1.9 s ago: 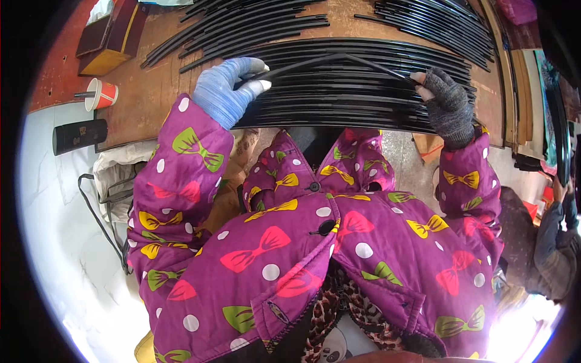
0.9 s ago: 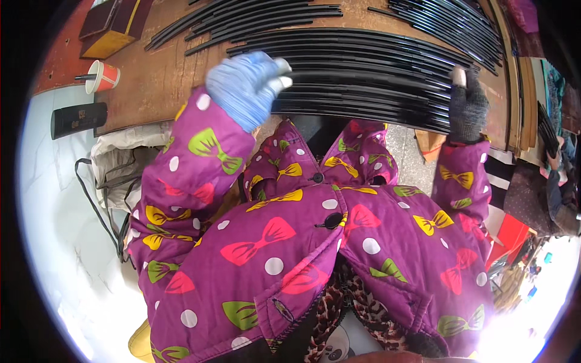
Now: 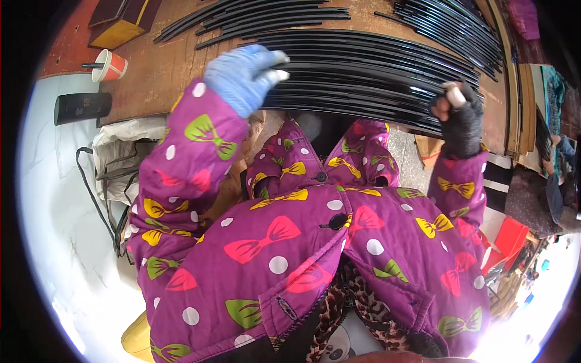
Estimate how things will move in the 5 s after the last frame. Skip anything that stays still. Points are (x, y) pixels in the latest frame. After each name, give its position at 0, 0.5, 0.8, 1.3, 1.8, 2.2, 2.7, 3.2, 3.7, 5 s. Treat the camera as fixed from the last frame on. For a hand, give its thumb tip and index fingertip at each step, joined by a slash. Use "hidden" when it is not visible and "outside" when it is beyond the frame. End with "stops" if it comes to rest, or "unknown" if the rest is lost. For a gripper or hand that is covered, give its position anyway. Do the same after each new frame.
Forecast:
matte black sleeve tube: (304, 66) (282, 76) (288, 76) (308, 83) (313, 91) (333, 79) (324, 77) (261, 83) (279, 77) (265, 94)
glossy black rod: (399, 79) (397, 86) (396, 88) (407, 96) (413, 100) (425, 99) (431, 91) (426, 98) (432, 110) (419, 119)
left hand: (276, 74)/(279, 58) (265, 78)/(266, 65) (264, 77)/(268, 62) (266, 87)/(269, 77) (270, 89)/(270, 84) (256, 86)/(260, 78) (226, 91)/(233, 82) (186, 98)/(190, 92) (183, 88)/(188, 86) (180, 101)/(184, 99)
right hand: (459, 95)/(446, 87) (466, 101)/(458, 96) (464, 103)/(457, 98) (462, 104)/(456, 99) (466, 106)/(461, 101) (483, 115)/(474, 108) (479, 111)/(469, 98) (489, 103)/(480, 86) (495, 138)/(486, 131) (476, 139)/(474, 136)

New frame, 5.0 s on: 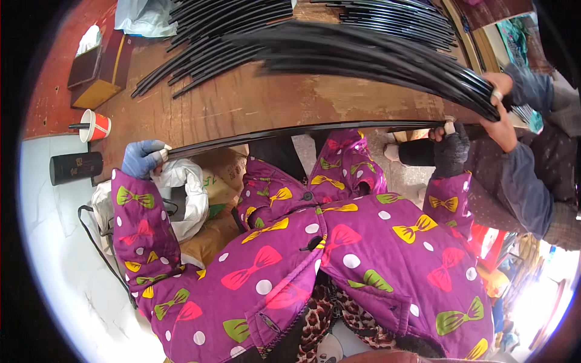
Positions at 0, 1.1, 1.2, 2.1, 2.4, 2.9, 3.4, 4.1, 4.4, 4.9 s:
matte black sleeve tube: (227, 141) (249, 120) stops
glossy black rod: (381, 123) (385, 110) stops
matte black sleeve tube: hidden (224, 66) (225, 71) (244, 99) (265, 99) (257, 121) (286, 117) (281, 112) (280, 111) (263, 117)
glossy black rod: hidden (434, 50) (435, 54) (381, 84) (376, 84) (367, 102) (351, 110) (382, 102) (384, 99) (408, 101)
left hand: (163, 153)/(166, 150) (210, 77)/(208, 62) (213, 82)/(209, 68) (230, 110)/(231, 96) (246, 106)/(247, 91) (237, 131)/(238, 120) (271, 126)/(267, 114) (219, 131)/(221, 121) (225, 128)/(225, 121) (202, 134)/(201, 128)
right hand: (450, 123)/(448, 121) (441, 62)/(441, 44) (442, 61)/(440, 42) (393, 91)/(386, 78) (376, 85)/(374, 66) (438, 89)/(427, 90) (386, 98)/(376, 101) (423, 97)/(416, 98) (425, 92)/(419, 94) (471, 102)/(467, 100)

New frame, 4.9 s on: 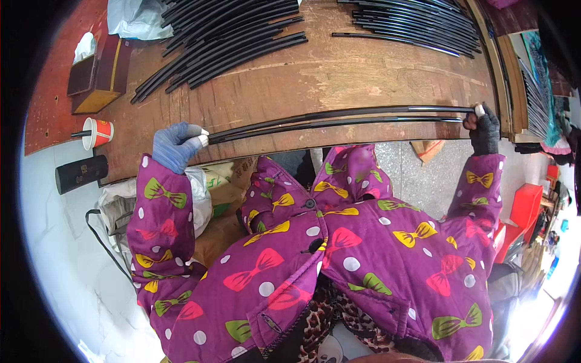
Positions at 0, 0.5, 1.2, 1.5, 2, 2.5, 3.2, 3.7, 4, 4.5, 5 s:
matte black sleeve tube: (265, 124) (256, 90) stops
glossy black rod: (413, 108) (383, 66) stops
matte black sleeve tube: hidden hidden (245, 79) (250, 80) (259, 102) (261, 111) (282, 112) (272, 112) (290, 113) (281, 114) (271, 120)
glossy black rod: hidden hidden (414, 83) (410, 91) (401, 98) (401, 103) (372, 100) (385, 91) (375, 98) (369, 101) (369, 103)
left hand: (205, 140)/(204, 133) (227, 77)/(223, 62) (232, 86)/(228, 74) (233, 89)/(231, 74) (237, 117)/(239, 104) (241, 123)/(239, 111) (248, 127)/(252, 113) (233, 131)/(237, 116) (246, 132)/(251, 116) (238, 131)/(239, 117) (226, 136)/(226, 128)
right hand: (478, 108)/(475, 106) (429, 55)/(427, 38) (424, 92)/(420, 82) (422, 100)/(418, 90) (419, 108)/(413, 98) (418, 110)/(411, 101) (375, 105)/(367, 89) (442, 85)/(431, 82) (420, 92)/(412, 91) (423, 93)/(416, 93) (426, 93)/(421, 94)

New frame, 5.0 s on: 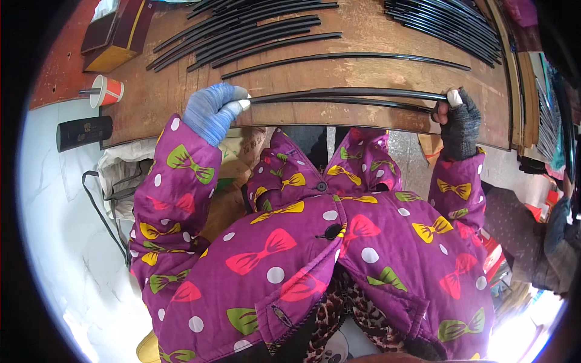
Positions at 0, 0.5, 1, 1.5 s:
left hand: (244, 105)/(245, 96) (253, 111)/(255, 100) (262, 109)/(264, 115) (260, 109)/(258, 100)

